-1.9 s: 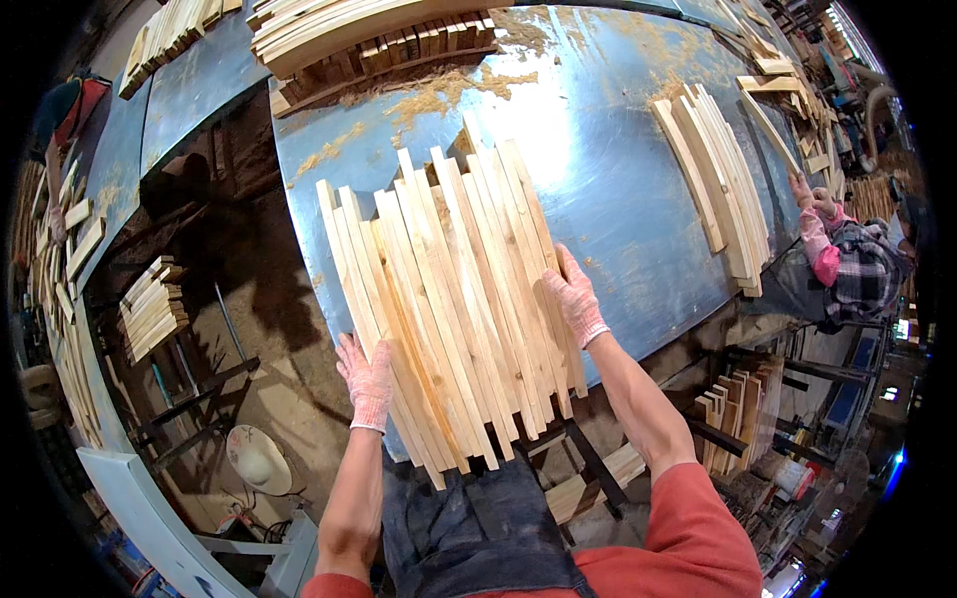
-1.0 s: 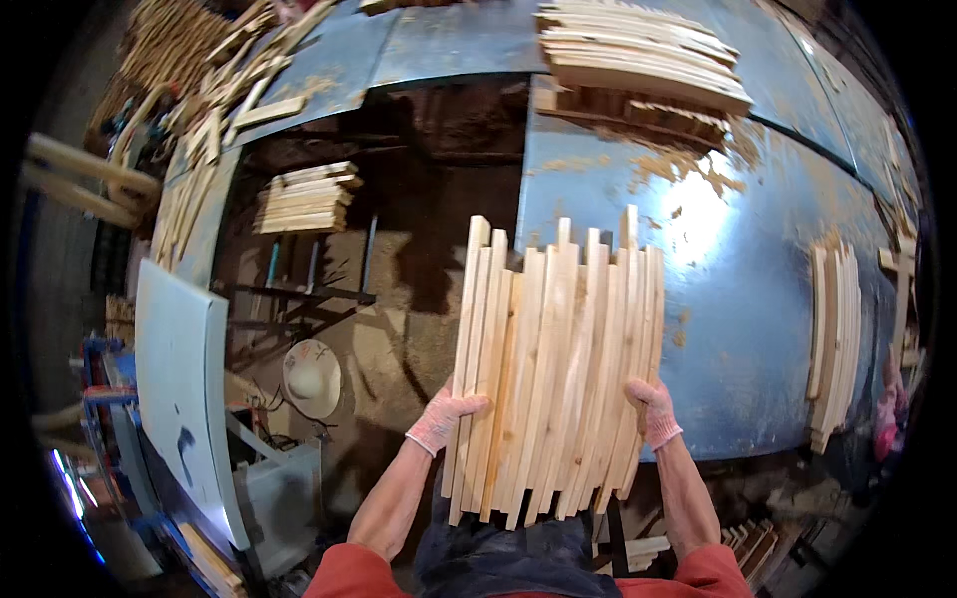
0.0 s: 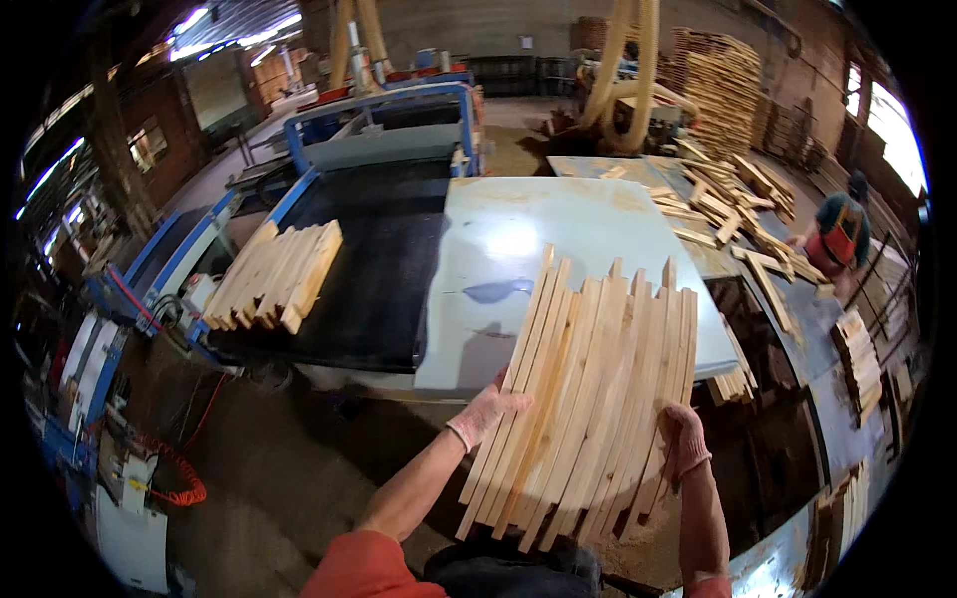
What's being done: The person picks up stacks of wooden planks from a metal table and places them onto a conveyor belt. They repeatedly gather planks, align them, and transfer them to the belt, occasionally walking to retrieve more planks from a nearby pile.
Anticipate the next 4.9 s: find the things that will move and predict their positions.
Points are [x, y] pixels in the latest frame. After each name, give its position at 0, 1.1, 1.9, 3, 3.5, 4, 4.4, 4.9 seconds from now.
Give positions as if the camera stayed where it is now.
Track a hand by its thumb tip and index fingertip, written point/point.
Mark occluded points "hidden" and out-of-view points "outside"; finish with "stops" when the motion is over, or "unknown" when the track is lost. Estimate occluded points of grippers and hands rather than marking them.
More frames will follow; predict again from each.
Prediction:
bundle of narrow wooden planks: [591, 401] [400, 302] [387, 298] [397, 295] [395, 190] stops
left hand: [530, 399]/[531, 362] [358, 285]/[333, 268] [343, 281]/[322, 265] [199, 293]/[184, 287] [303, 410]/[313, 420] [336, 481]/[333, 489] [370, 426]/[369, 435] [450, 462]/[438, 467]
right hand: [673, 404]/[670, 414] [436, 260]/[440, 262] [424, 259]/[444, 278] [454, 264]/[450, 274] [458, 275]/[451, 281] [388, 420]/[384, 427] [482, 515]/[482, 525] [500, 582]/[489, 589]

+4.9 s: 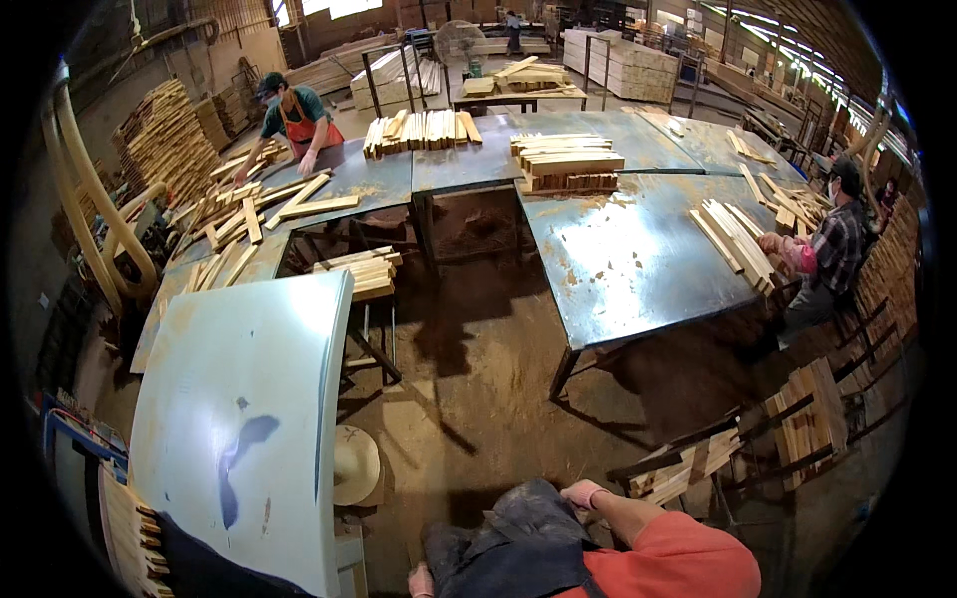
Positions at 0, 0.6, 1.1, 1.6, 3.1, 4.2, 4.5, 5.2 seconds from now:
left hand: [425, 558]/[433, 569] [417, 467]/[420, 478] [402, 387]/[411, 397] [402, 342]/[402, 354] [401, 224]/[404, 235] [413, 160]/[404, 169] [409, 154]/[396, 165] [401, 153]/[388, 164]
right hand: [562, 495]/[573, 502] [558, 464]/[557, 469] [534, 404]/[535, 412] [537, 335]/[539, 344] [491, 212]/[490, 214] [470, 139]/[482, 135] [465, 140]/[476, 140] [458, 138]/[467, 143]

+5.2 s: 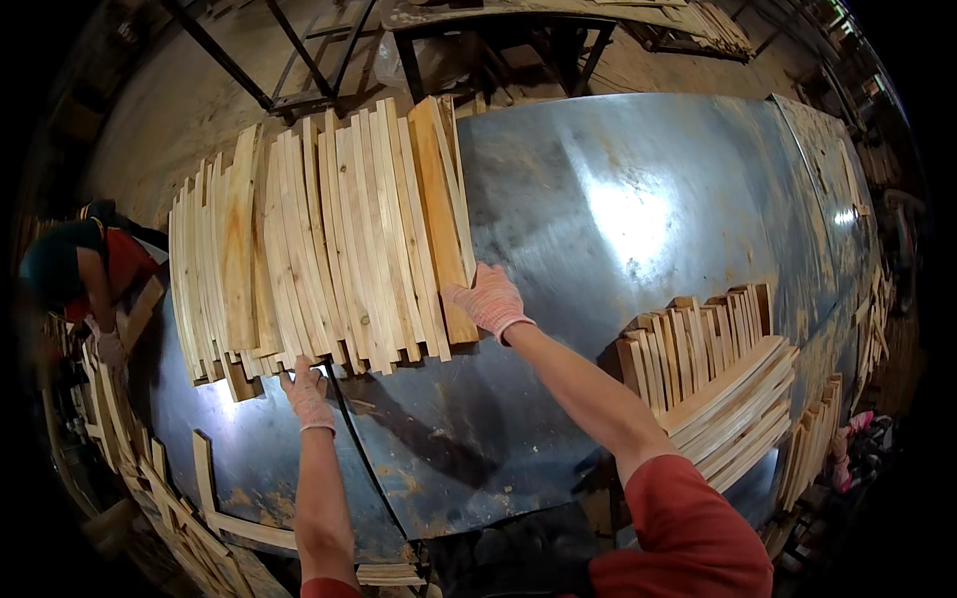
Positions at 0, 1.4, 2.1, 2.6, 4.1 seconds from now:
small bunch of wooden planks: [444, 217] [497, 323] [499, 327] [502, 332] [526, 384]
left hand: [300, 357]/[284, 366] [532, 439]/[515, 411] [519, 434]/[510, 411] [517, 449]/[512, 437] [327, 369]/[294, 351]
right hand: [450, 291]/[477, 275] [523, 406]/[528, 380] [539, 391]/[533, 385] [544, 382]/[535, 378] [514, 429]/[550, 402]

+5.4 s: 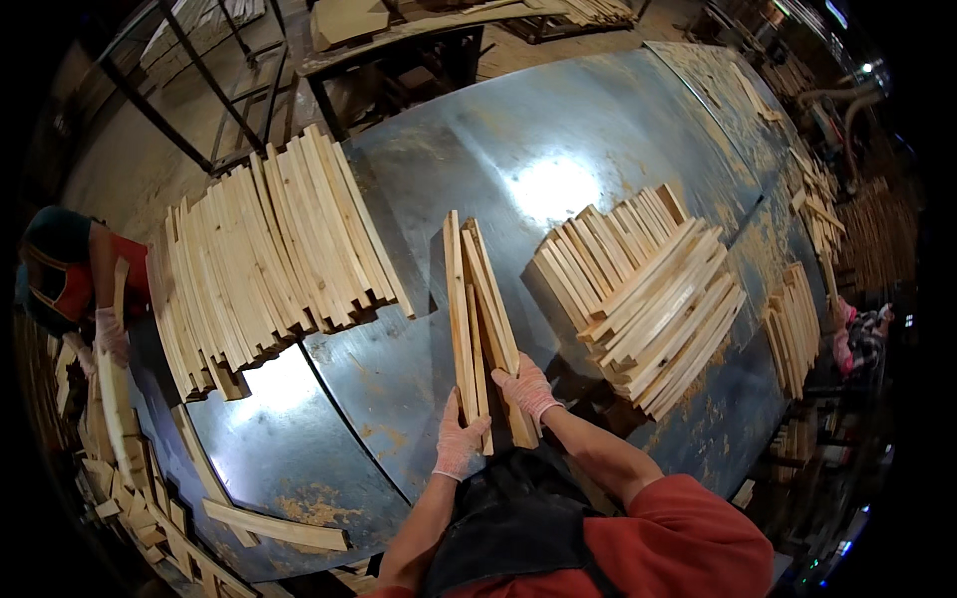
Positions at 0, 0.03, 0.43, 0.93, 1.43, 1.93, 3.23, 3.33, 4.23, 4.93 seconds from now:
small bunch of wooden planks: [493, 329] [494, 333] [471, 336] [500, 313] [644, 245] [639, 246] hidden hidden hidden hidden
wide wooden plank with orange streak: [459, 317] [460, 321] [455, 327] [489, 293] [640, 235] hidden hidden hidden hidden hidden
wide bundle of narrow wooden planks: [292, 239] [292, 239] [292, 239] [292, 239] [292, 239] [292, 239] [292, 239] [287, 255] [324, 269] [436, 430]
left hand: [489, 416]/[459, 385] [492, 417]/[464, 388] [498, 414]/[473, 390] [494, 369]/[481, 350] [628, 280]/[611, 249] [620, 302]/[600, 264] [247, 356]/[241, 367] [251, 353]/[243, 362] [286, 333]/[267, 348] [397, 509]/[379, 507]
right hand: [496, 373]/[507, 353] [497, 376]/[508, 355] [489, 395]/[489, 387] [562, 412]/[560, 388] [665, 369]/[674, 381] [678, 372]/[694, 360] [398, 247]/[409, 241] [386, 245]/[396, 241] [402, 231]/[428, 234] [546, 408]/[559, 400]

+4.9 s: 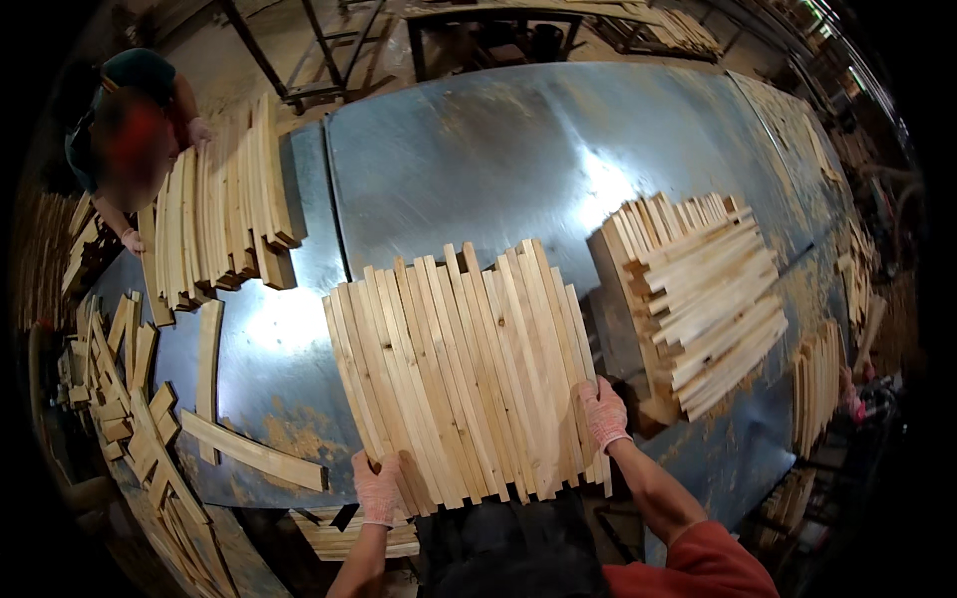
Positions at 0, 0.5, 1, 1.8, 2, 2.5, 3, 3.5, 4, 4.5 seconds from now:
wide bundle of narrow wooden planks: [464, 377] [471, 394] [487, 430] [474, 524] [428, 591] outside outside outside hidden hidden
left hand: [395, 455]/[374, 450] [359, 417]/[350, 402] [394, 460]/[391, 469] [428, 593]/[418, 572] outside outside outside unknown
right hand: [584, 380]/[595, 379] [589, 380]/[570, 390] [595, 421]/[584, 421] [623, 451]/[641, 442] [572, 479]/[570, 466] outside outside outside outside unknown

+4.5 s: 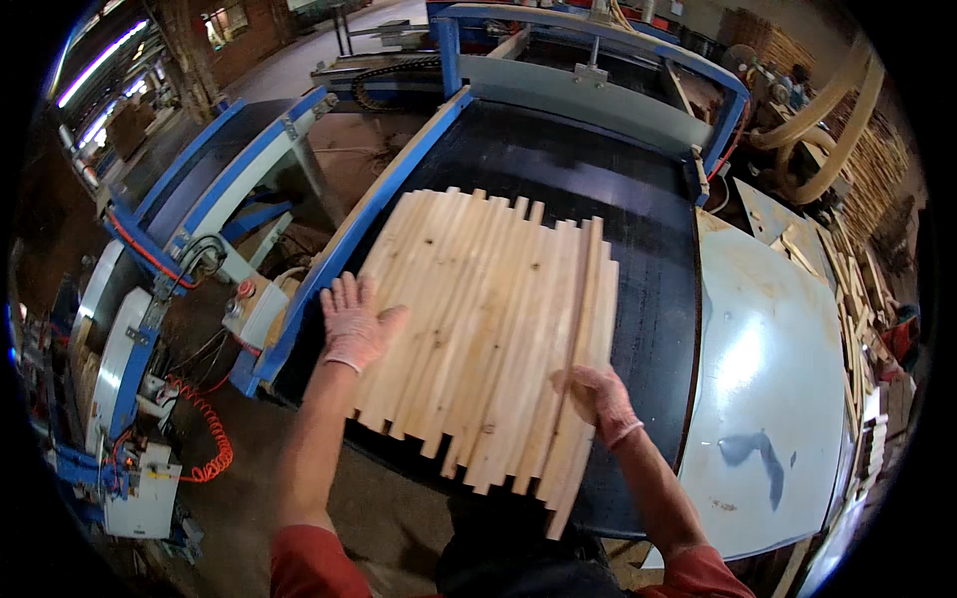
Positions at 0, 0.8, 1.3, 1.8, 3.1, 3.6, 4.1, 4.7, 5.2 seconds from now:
wide bundle of narrow wooden planks: [478, 344] [443, 319] [618, 380] hidden hidden hidden hidden hidden hidden
long flat wooden plank: hidden hidden [830, 531] [830, 531] [830, 531] [830, 531] [831, 529] [834, 529] [879, 449]
left hand: [401, 309]/[363, 273] [353, 286]/[327, 263] [651, 434]/[660, 407] [614, 554]/[616, 544] [698, 551]/[696, 546] [749, 545]/[739, 547] [772, 535]/[762, 537] [818, 531]/[815, 526] [826, 526]/[832, 507]
right hand: [577, 369]/[571, 359] [509, 386]/[538, 366] [556, 540]/[549, 520] outside outside [761, 595]/[753, 596] [800, 558]/[803, 563] [808, 558]/[809, 558] [821, 548]/[816, 548]

